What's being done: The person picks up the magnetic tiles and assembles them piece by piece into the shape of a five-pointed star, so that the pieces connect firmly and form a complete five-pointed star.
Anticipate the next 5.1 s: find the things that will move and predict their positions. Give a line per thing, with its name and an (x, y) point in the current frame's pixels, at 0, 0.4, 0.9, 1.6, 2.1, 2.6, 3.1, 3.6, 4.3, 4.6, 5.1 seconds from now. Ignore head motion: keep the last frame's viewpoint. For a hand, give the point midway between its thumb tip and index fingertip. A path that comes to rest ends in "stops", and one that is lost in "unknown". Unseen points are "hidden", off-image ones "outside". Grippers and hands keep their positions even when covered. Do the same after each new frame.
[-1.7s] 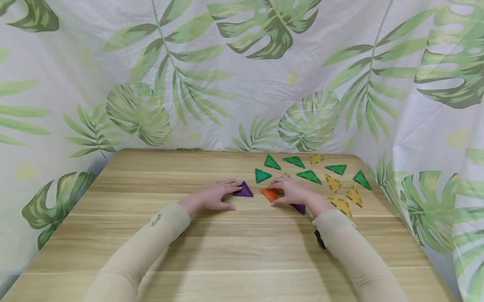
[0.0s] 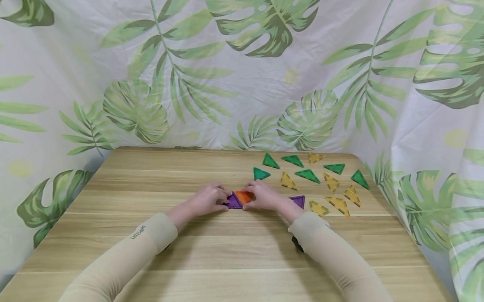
purple triangular tile: (299, 201) (297, 202) (295, 202) (297, 203) (293, 203) (275, 200) (260, 202) (255, 202) (251, 202) stops
right hand: (233, 199) (244, 197) (273, 198) (287, 204) (284, 203) (267, 202) (254, 203) (249, 203) (244, 204) (252, 198) (274, 181)

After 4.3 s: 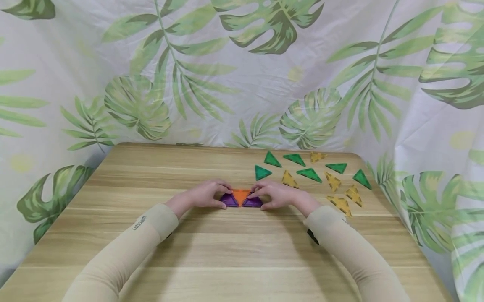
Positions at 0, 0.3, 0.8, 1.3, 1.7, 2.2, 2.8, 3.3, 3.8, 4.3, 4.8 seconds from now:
yellow equilateral triangular tile: (320, 209) (320, 209) (320, 209) (320, 209) (318, 208) (318, 207) (300, 204) (279, 209) (269, 210) (268, 214) (263, 217)
right hand: (245, 202) (253, 196) (276, 180) (293, 184) (303, 199) (302, 206) (286, 205) (267, 209) (258, 211) (260, 212) (257, 217)

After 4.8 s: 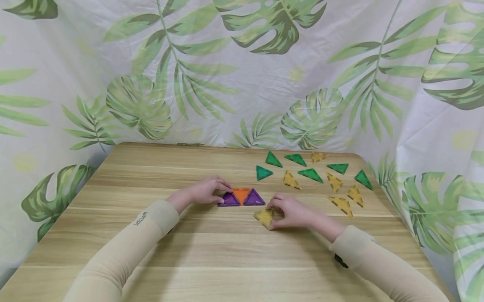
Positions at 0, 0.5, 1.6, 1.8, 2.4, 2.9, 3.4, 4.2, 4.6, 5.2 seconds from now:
yellow equilateral triangular tile: (265, 217) (253, 217) (229, 215) stops
right hand: (258, 217) (248, 217) (225, 213) (225, 213) (232, 208) (248, 185) (251, 172) (253, 174) stops

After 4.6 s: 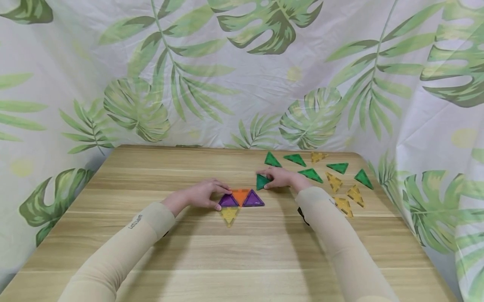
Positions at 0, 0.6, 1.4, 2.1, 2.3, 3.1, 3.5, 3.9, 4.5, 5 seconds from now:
purple triangular tile: (228, 200) (228, 200) (228, 201) (228, 201) (228, 202) (228, 201) (228, 201) (224, 200) (214, 196) (204, 190)
orange triangular tile: (240, 195) (240, 196) (240, 195) (240, 196) (240, 196) (240, 196) (240, 196) (236, 194) (226, 190) (215, 186)
purple triangular tile: (253, 200) (253, 200) (253, 200) (253, 200) (253, 200) (253, 200) (253, 200) (247, 198) (237, 193) (227, 190)
yellow equilateral triangular tile: (229, 214) (229, 214) (229, 214) (229, 214) (229, 214) (229, 214) (229, 214) (225, 213) (214, 208) (203, 204)
teal triangular tile: (262, 181) (263, 181) (265, 180) (257, 206) (257, 212) (253, 213) (254, 213) (250, 212) (238, 207) (227, 202)
right hand: (251, 179) (254, 178) (256, 178) (251, 203) (250, 209) (248, 211) (249, 211) (260, 199) (279, 184) (281, 184)

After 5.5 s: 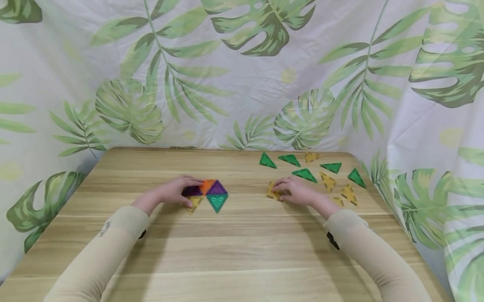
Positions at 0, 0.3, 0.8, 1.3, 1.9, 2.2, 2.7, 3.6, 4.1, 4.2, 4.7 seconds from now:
purple triangular tile: (193, 190) (186, 188) (185, 186) stops
orange triangular tile: (206, 185) (200, 183) (199, 181) (199, 181) (195, 179) stops
purple triangular tile: (217, 189) (210, 186) (209, 185) (209, 185) (210, 181) (210, 181) (210, 181) (210, 181) (210, 181) (210, 181) hidden
yellow equilateral triangular tile: (194, 202) (187, 200) (185, 198) (185, 197) (182, 196) (180, 195) stops
teal triangular tile: (217, 201) (210, 199) stops
yellow right-angled triangular tile: (273, 191) (262, 194) (248, 193) (242, 191) stops
green right-angled triangular tile: (266, 161) (266, 161) (266, 161) (266, 161) (266, 161) (266, 160) (264, 165) (264, 178) (265, 192) stops
left hand: (191, 193) (184, 191) (182, 189) (183, 189) (215, 190) (225, 197) (226, 200) (223, 201) (224, 200) (225, 199) (229, 186)
right hand: (267, 193) (256, 196) (241, 195) (236, 192) (253, 173) (257, 170) (257, 173) (262, 184) (264, 195) (264, 195) (259, 191)

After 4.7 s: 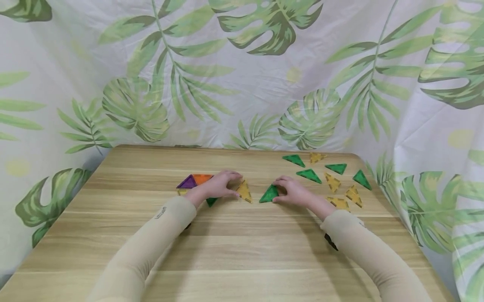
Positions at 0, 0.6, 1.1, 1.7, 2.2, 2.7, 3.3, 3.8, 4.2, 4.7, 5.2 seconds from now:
yellow right-angled triangular tile: (244, 191) (244, 192) (244, 191) (244, 191) (243, 186) (240, 182) (237, 178) (235, 176) (235, 175) (236, 178) (233, 173)
green right-angled triangular tile: (270, 195) (265, 193) (256, 190) (254, 190) (253, 186) (249, 181) (246, 177) (244, 174) stops
green right-angled triangular tile: (309, 174) (309, 174) (309, 174) (309, 174) (305, 174) (305, 177) (288, 186) (275, 192) (262, 196) (250, 202) (251, 201)
left hand: (233, 186) (235, 188) (235, 188) (235, 187) (233, 183) (230, 178) (227, 175) (225, 172) (225, 172) (231, 180) (240, 196)
right hand: (263, 191) (257, 190) (248, 187) (253, 183) (287, 175) (294, 181) (281, 191) (269, 196) (258, 201) (249, 202) (279, 171)

